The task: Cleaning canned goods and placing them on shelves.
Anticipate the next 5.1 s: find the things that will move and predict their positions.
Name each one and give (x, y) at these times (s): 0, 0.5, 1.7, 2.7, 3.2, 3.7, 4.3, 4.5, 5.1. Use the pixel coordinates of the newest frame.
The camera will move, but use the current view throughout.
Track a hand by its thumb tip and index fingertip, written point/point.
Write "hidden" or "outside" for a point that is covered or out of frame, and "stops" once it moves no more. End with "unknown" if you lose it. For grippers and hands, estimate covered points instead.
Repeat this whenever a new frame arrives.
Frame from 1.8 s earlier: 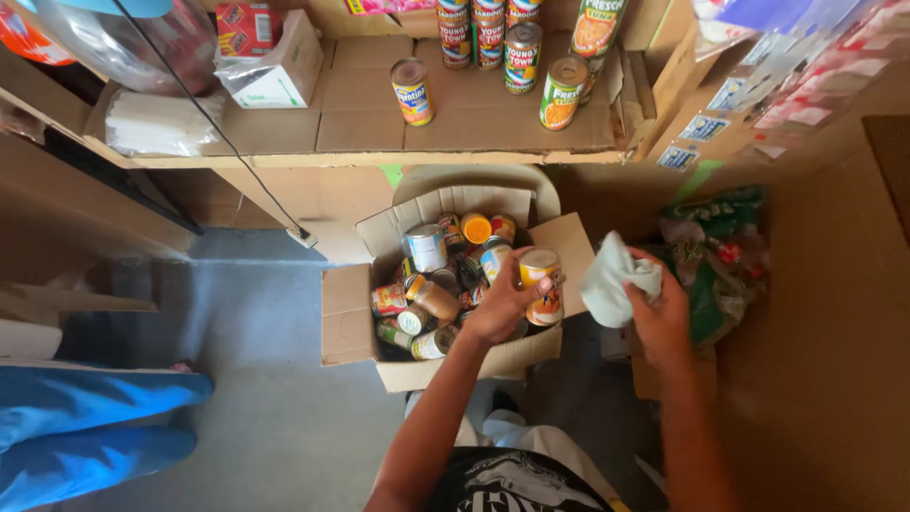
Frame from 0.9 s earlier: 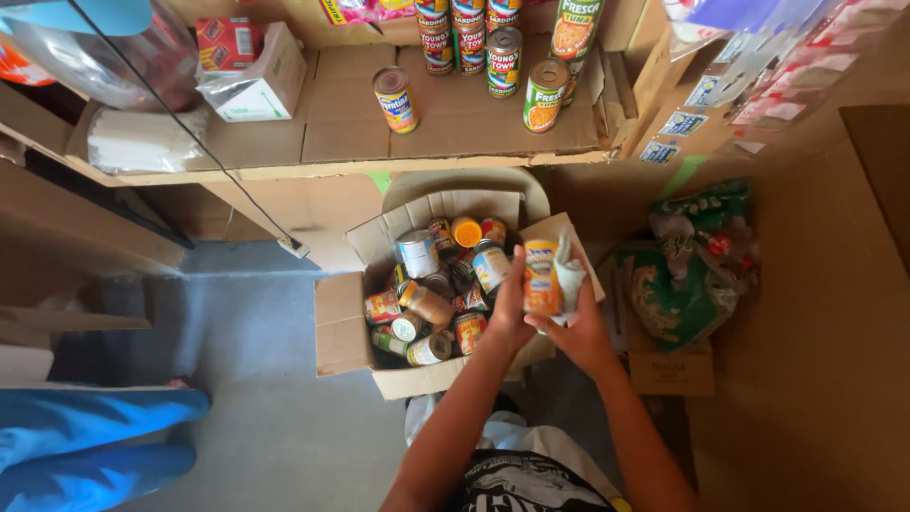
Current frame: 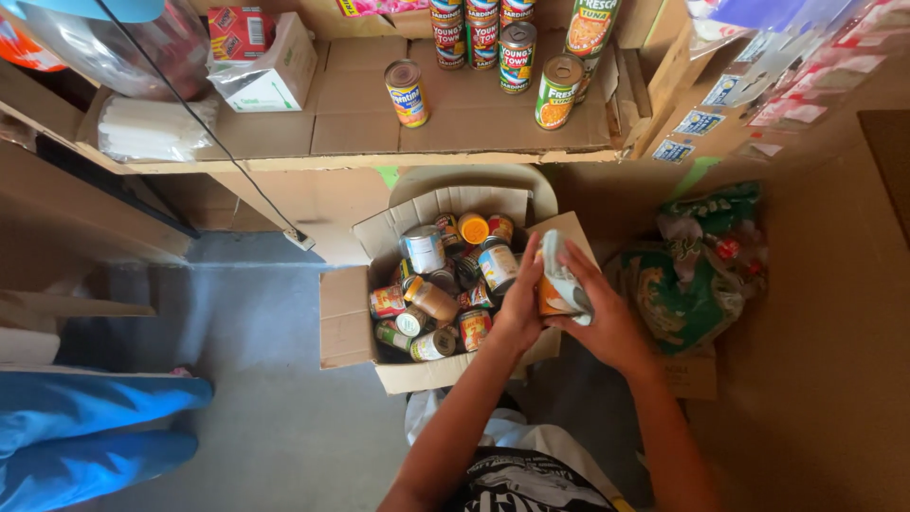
pale green cleaning cloth: (563, 276) (611, 297) (560, 284) (464, 293) (461, 253) (460, 174) (465, 162) (500, 191) (532, 344)
orange Argentina can: (553, 289) (545, 278) (503, 262) (400, 222) (394, 185) (409, 103) (432, 84) stops
left hand: (537, 257)/(537, 234) (523, 251)/(549, 258) (510, 235)/(501, 221) (431, 230)/(433, 186) (436, 215)/(440, 180) (446, 138)/(441, 90) (437, 149)/(425, 100) (436, 194)/(439, 170) (464, 323)/(480, 303)
right hand: (550, 325)/(566, 249) (600, 301)/(613, 283) (556, 271)/(553, 247) (476, 258)/(471, 242) (446, 220)/(449, 211) (450, 131)/(473, 110) (465, 119)/(480, 110) (522, 169)/(526, 166) (527, 310)/(529, 311)

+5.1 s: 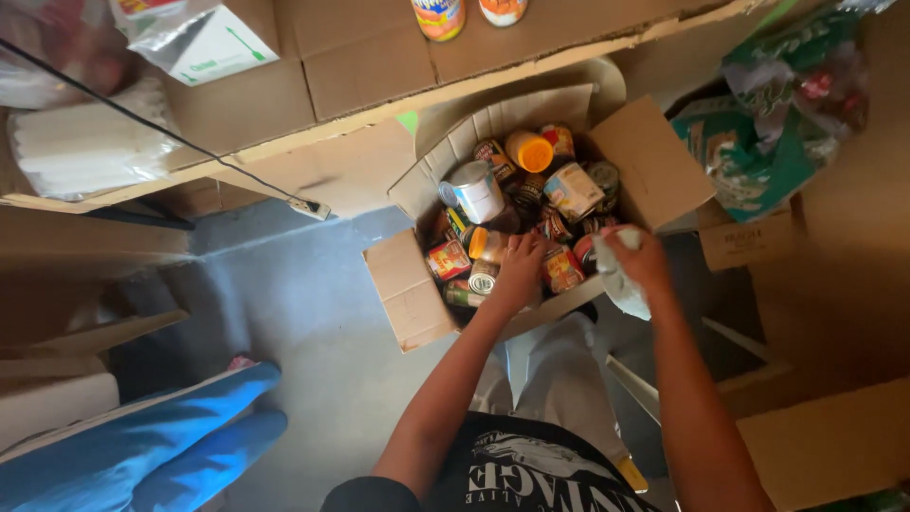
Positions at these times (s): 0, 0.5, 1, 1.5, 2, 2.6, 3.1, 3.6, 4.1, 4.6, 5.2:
pale green cleaning cloth: (619, 273) (623, 302) (599, 314) (602, 304) (623, 271) (594, 263) (606, 257) (602, 270) (598, 251) (673, 325) (761, 418)
short red and yellow luncheon meat can: (562, 269) (559, 263) (567, 262) (589, 245) (555, 283) (567, 265) (588, 264) (577, 254) (557, 255) (658, 299) (748, 383)
left hand: (535, 268)/(551, 242) (541, 268)/(555, 235) (531, 240)/(532, 221) (549, 222)/(562, 218) (533, 247)/(570, 275) (564, 230)/(574, 230) (580, 232)/(587, 217) (558, 224)/(570, 209) (550, 221)/(586, 225) (676, 267)/(681, 269) (770, 397)/(779, 381)
right hand: (607, 235)/(606, 234) (550, 282)/(574, 245) (551, 278)/(583, 245) (597, 258)/(603, 260) (650, 250)/(648, 242) (599, 252)/(616, 229) (630, 223)/(631, 211) (630, 224)/(627, 209) (585, 280)/(581, 246) (702, 304)/(723, 276) (833, 428)/(804, 403)

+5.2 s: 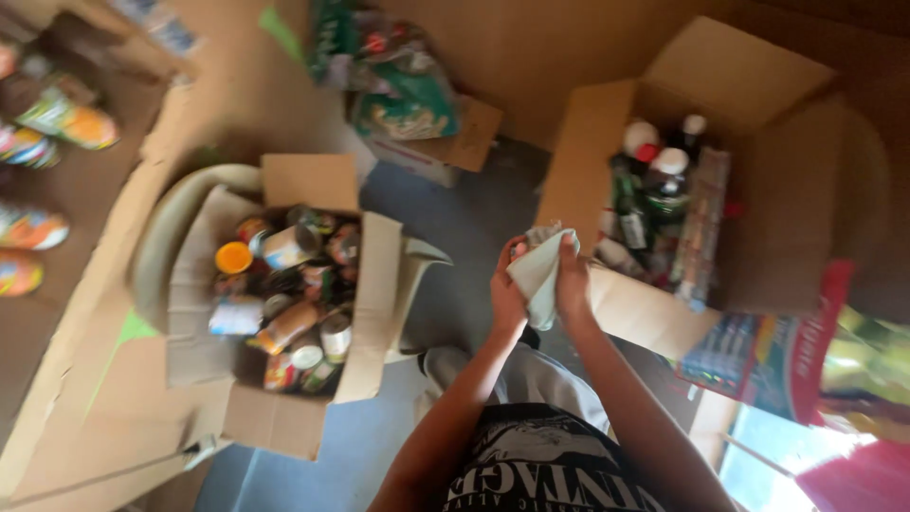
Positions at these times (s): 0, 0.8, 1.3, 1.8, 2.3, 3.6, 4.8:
pale green cleaning cloth: (540, 272) (634, 247) (651, 247) (656, 251) (651, 240) (595, 208) (591, 189)
short red and yellow luncheon meat can: (522, 256) (601, 258) (621, 232) (627, 255) (602, 218) hidden hidden
left hand: (526, 257)/(525, 239) (590, 221)/(610, 208) (652, 231)/(626, 194) (626, 224)/(594, 187) (618, 205)/(589, 182) (602, 210)/(592, 179) (596, 195)/(606, 161)
right hand: (565, 235)/(554, 232) (640, 245)/(630, 222) (645, 231)/(653, 225) (682, 247)/(633, 228) (653, 221)/(656, 216) (596, 230)/(611, 175) (577, 202)/(596, 151)

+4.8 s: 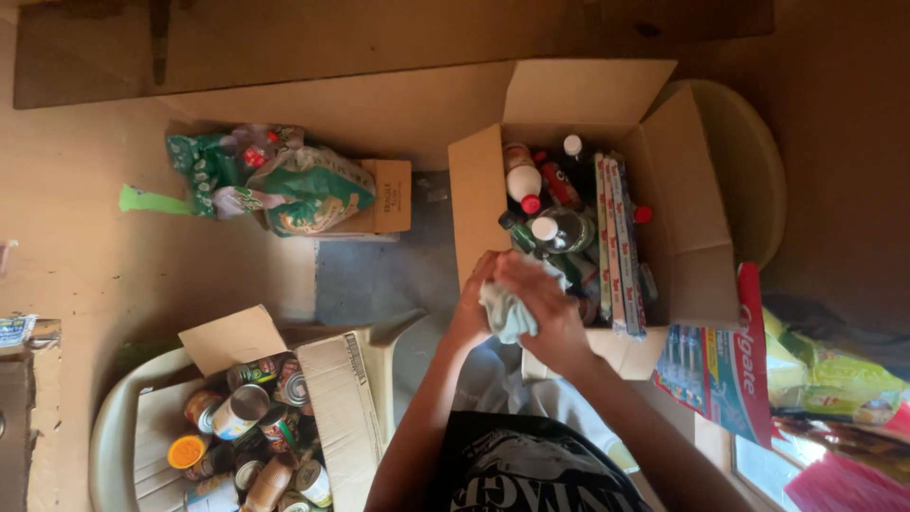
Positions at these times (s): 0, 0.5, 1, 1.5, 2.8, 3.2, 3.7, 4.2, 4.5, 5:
pale green cleaning cloth: (509, 307) (532, 299) (555, 305) (549, 339) (554, 349) (573, 333) (550, 364) (590, 336) (578, 342) (568, 335)
short red and yellow luncheon meat can: hidden hidden hidden hidden (515, 328) (539, 333) (542, 327) (550, 338) (546, 333) (536, 337)
left hand: (518, 295)/(515, 260) (549, 305)/(537, 259) (562, 323)/(537, 288) (558, 342)/(540, 313) (530, 325)/(505, 310) (563, 342)/(529, 309) (542, 312)/(531, 295) (582, 339)/(522, 322) (577, 340)/(518, 312) (564, 347)/(508, 308)
right hand: (502, 319)/(498, 275) (527, 319)/(528, 262) (553, 336)/(563, 285) (567, 372)/(551, 332) (570, 348)/(548, 336) (568, 306)/(545, 312) (560, 338)/(541, 326) (571, 304)/(548, 305) (566, 306)/(542, 301) (561, 302)/(544, 296)

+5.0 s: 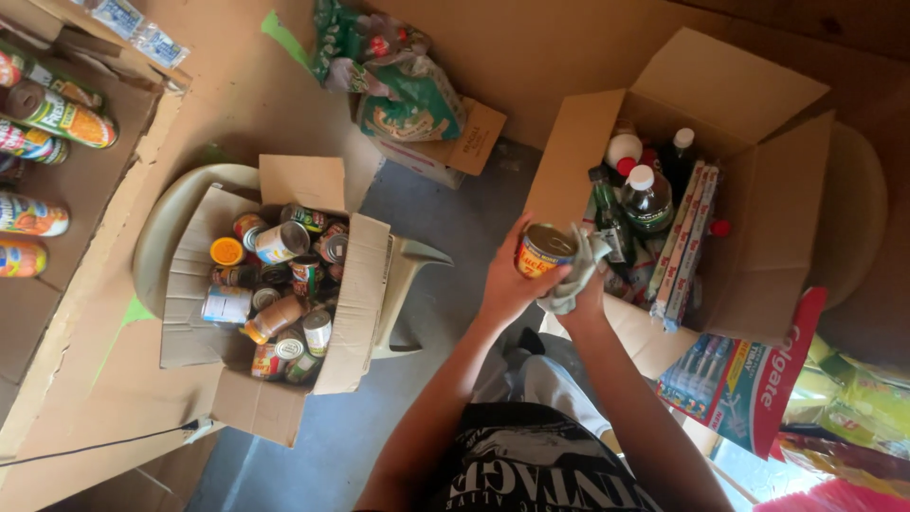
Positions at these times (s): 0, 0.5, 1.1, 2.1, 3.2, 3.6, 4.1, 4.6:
pale green cleaning cloth: (579, 270) (575, 273) (507, 281) (151, 375) (207, 309) (216, 330) (13, 432) (77, 377)
short red and yellow luncheon meat can: (543, 252) (542, 244) (472, 253) (299, 282) (241, 287) (251, 283) (215, 306) (174, 334)
left hand: (566, 271)/(530, 215) (549, 245)/(526, 203) (498, 259)/(450, 224) (315, 285)/(265, 257) (225, 312)/(165, 299) (237, 307)/(173, 294) (256, 310)/(221, 309) (205, 331)/(142, 326)
right hand: (586, 235)/(574, 226) (568, 248)/(547, 235) (516, 247)/(519, 235) (290, 228)/(264, 260) (282, 246)/(277, 252) (281, 257)/(271, 263) (201, 327)/(174, 290) (241, 290)/(216, 277)

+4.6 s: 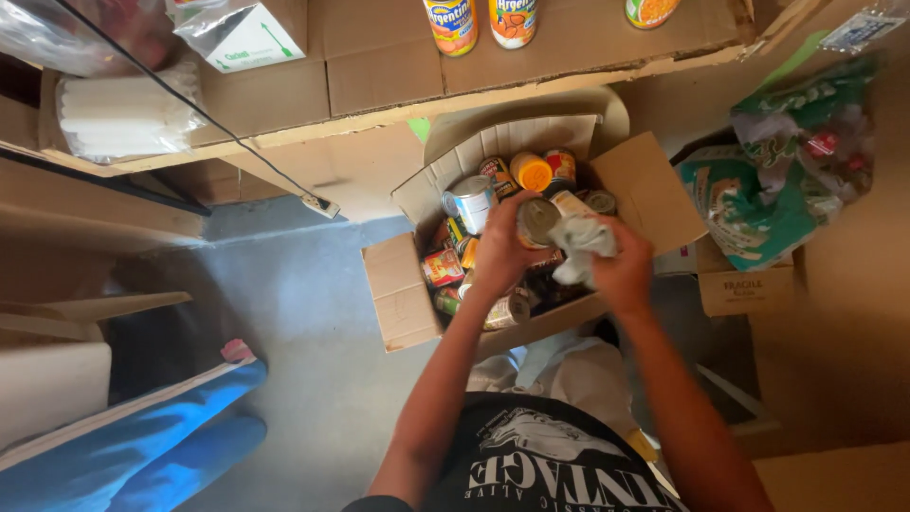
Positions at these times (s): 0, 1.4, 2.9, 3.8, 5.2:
pale green cleaning cloth: (580, 246) (552, 236) (517, 262) (517, 262) (627, 170)
short red and yellow luncheon meat can: (537, 226) (540, 236) (560, 226) outside (575, 47)
left hand: (552, 251)/(535, 195) (543, 264)/(543, 198) (532, 235)/(531, 196) (558, 57)/outside (507, 215)/(509, 205)
right hand: (589, 249)/(594, 222) (577, 271)/(578, 227) (569, 233)/(565, 190) (577, 16)/outside (626, 185)/(645, 174)

